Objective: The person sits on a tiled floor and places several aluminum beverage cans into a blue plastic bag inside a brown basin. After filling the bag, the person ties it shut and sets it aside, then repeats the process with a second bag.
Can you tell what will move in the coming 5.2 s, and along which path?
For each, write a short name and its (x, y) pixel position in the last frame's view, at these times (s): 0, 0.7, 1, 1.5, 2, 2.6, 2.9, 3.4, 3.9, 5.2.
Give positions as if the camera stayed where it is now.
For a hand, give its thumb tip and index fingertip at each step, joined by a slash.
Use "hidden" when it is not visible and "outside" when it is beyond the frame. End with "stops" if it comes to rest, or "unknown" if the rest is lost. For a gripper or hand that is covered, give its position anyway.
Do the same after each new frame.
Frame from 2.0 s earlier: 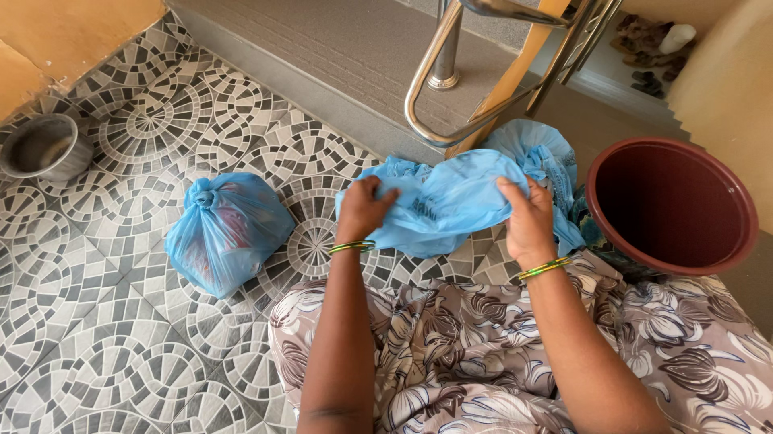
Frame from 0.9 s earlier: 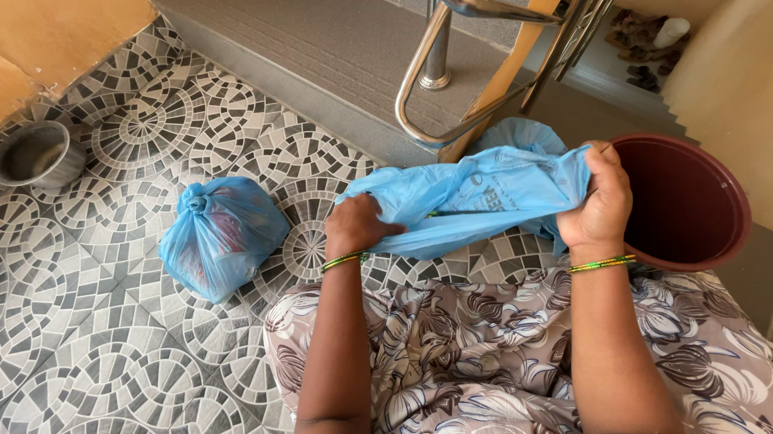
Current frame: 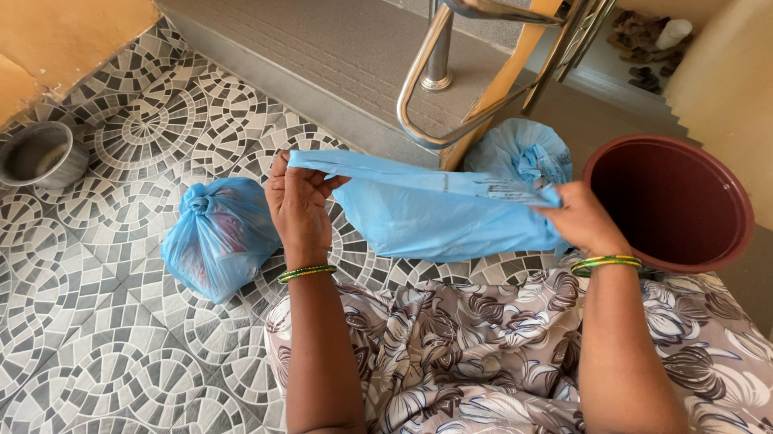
blue plastic bag: (432, 211) (421, 206) (436, 222) (448, 214) (436, 216) (440, 215) (452, 221) (451, 224) (442, 223) (452, 229)
left hand: (293, 157)/(308, 161) (319, 161)/(327, 156) (424, 181)/(424, 180) (444, 275)/(419, 164) (460, 224)/(456, 187) (450, 207)/(443, 200) (463, 232)/(453, 189) (417, 179)/(421, 167) (338, 158)/(358, 155) (399, 163)/(407, 147)
right hand: (530, 209)/(530, 203) (538, 160)/(526, 146) (457, 204)/(458, 169) (492, 179)/(490, 168) (454, 211)/(445, 198) (454, 210)/(446, 195) (494, 186)/(485, 171) (499, 179)/(499, 148) (520, 184)/(517, 164) (547, 176)/(524, 168)

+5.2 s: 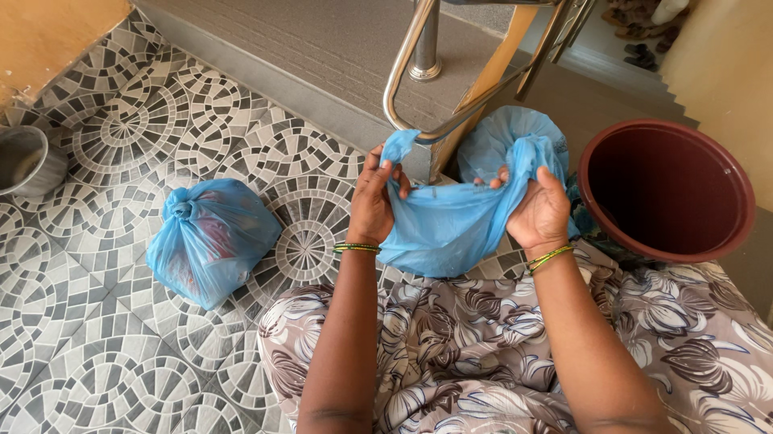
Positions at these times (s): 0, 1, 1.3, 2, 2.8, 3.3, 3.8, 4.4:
blue plastic bag: (444, 227) (445, 219) (444, 219) (443, 216) (458, 222) (463, 224) (459, 228) (457, 228)
left hand: (387, 160)/(395, 143) (464, 262)/(419, 150) (475, 264)/(431, 169) (471, 233)/(461, 205) (468, 226)/(469, 188) (409, 171)/(432, 172) (408, 172)/(453, 191) (450, 185)/(456, 196)
right hand: (542, 169)/(518, 161) (464, 168)/(465, 163) (459, 171)/(457, 178) (448, 197)/(449, 203) (474, 190)/(479, 179) (488, 184)/(500, 154) (496, 177)/(491, 165) (486, 184)/(488, 179)

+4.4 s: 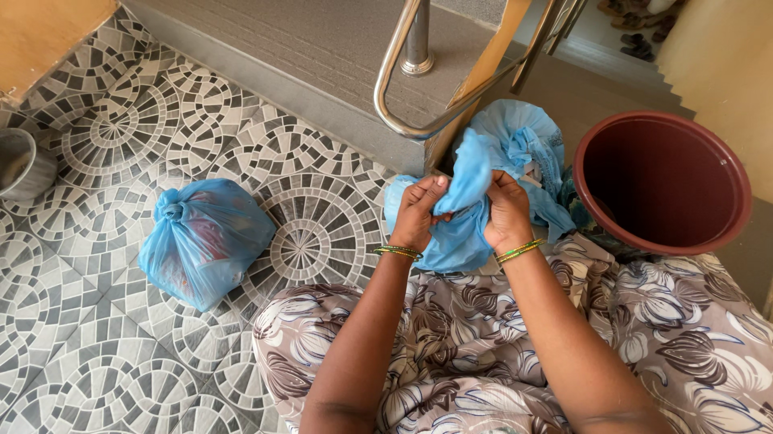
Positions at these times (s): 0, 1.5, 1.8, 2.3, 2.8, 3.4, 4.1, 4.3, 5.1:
left hand: (445, 181)/(450, 192) (438, 177)/(444, 186) (453, 186)/(453, 179) (452, 195)/(450, 183) (443, 192)/(441, 173) (447, 192)/(442, 175) (432, 173)/(436, 186) (430, 173)/(435, 188) (418, 172)/(426, 180)
right hand: (480, 180)/(483, 174) (464, 185)/(459, 188) (463, 182)/(463, 178) (460, 193)/(468, 195) (449, 214)/(441, 200) (453, 215)/(445, 195) (441, 208)/(445, 179) (445, 203)/(439, 188) (459, 202)/(445, 192)

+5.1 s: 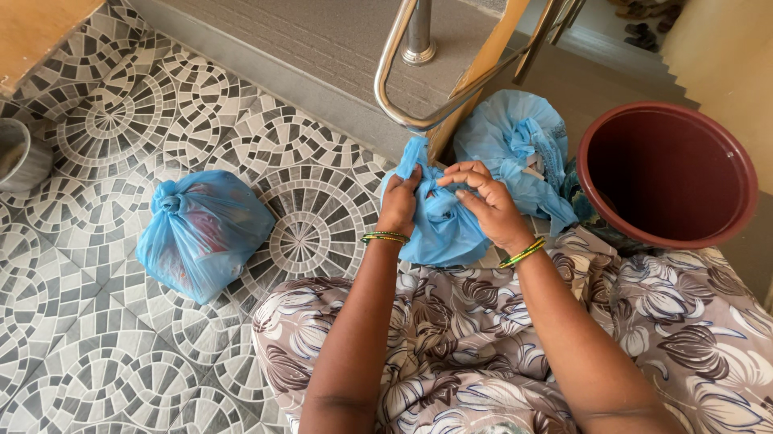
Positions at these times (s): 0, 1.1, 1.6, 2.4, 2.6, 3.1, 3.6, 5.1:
blue plastic bag: (437, 219) (439, 218) (444, 218) (449, 211) (453, 208) (456, 207) (460, 210) (453, 215)
left hand: (418, 166)/(426, 174) (421, 176)/(416, 184) (412, 181)/(409, 180) (418, 167)/(416, 167) (428, 173)/(427, 171) (450, 188)/(450, 173) (449, 207)/(455, 177) (447, 184)/(447, 179)
right hand: (459, 198)/(445, 187) (462, 198)/(457, 208) (485, 213)/(485, 227) (501, 189)/(501, 202) (494, 185)/(495, 185) (491, 177)/(500, 177) (498, 177)/(514, 173) (469, 193)/(468, 177)

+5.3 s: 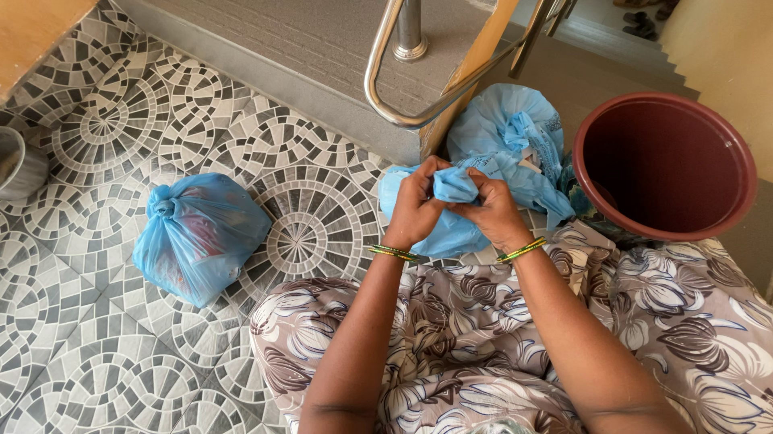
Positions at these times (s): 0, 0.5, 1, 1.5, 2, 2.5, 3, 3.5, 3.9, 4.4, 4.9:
left hand: (451, 194)/(454, 175) (441, 179)/(453, 157) (466, 200)/(440, 195) (468, 200)/(463, 197) (458, 189)/(452, 182) (458, 193)/(451, 183) (443, 179)/(434, 169) (415, 161)/(426, 167) (414, 164)/(422, 167) (449, 185)/(446, 179) (454, 185)/(441, 163)
right hand: (447, 207)/(447, 191) (450, 201)/(451, 191) (457, 196)/(455, 192) (469, 175)/(484, 182) (464, 197)/(453, 173) (464, 193)/(464, 162) (463, 186)/(466, 174) (484, 168)/(479, 172) (478, 172)/(472, 178) (471, 181)/(473, 169) (461, 193)/(459, 184)

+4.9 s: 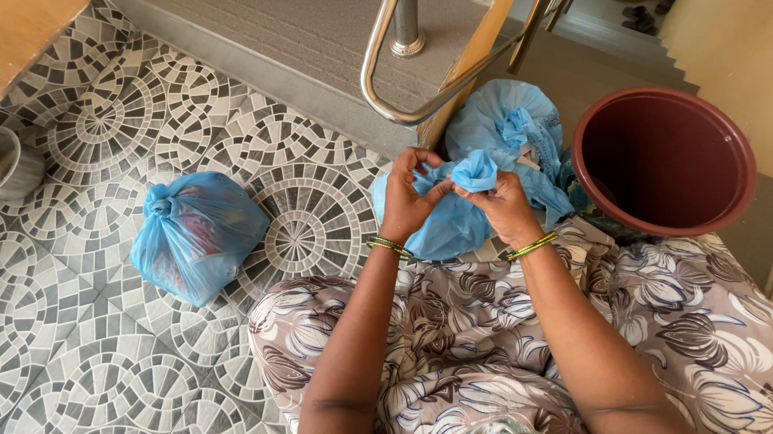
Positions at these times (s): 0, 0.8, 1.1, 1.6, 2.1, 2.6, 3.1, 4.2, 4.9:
left hand: (453, 183)/(439, 161) (466, 192)/(450, 184) (457, 185)/(441, 175) (457, 182)/(446, 180) (451, 175)/(434, 171) (439, 170)/(426, 166) (432, 169)/(422, 163) (405, 179)/(386, 180) (421, 212)/(415, 201)
right hand: (460, 191)/(457, 182) (466, 177)/(468, 171) (459, 197)/(458, 190) (460, 199)/(458, 188) (463, 199)/(454, 193) (455, 208)/(452, 200) (445, 204)/(440, 192) (482, 213)/(475, 169) (474, 210)/(474, 200)

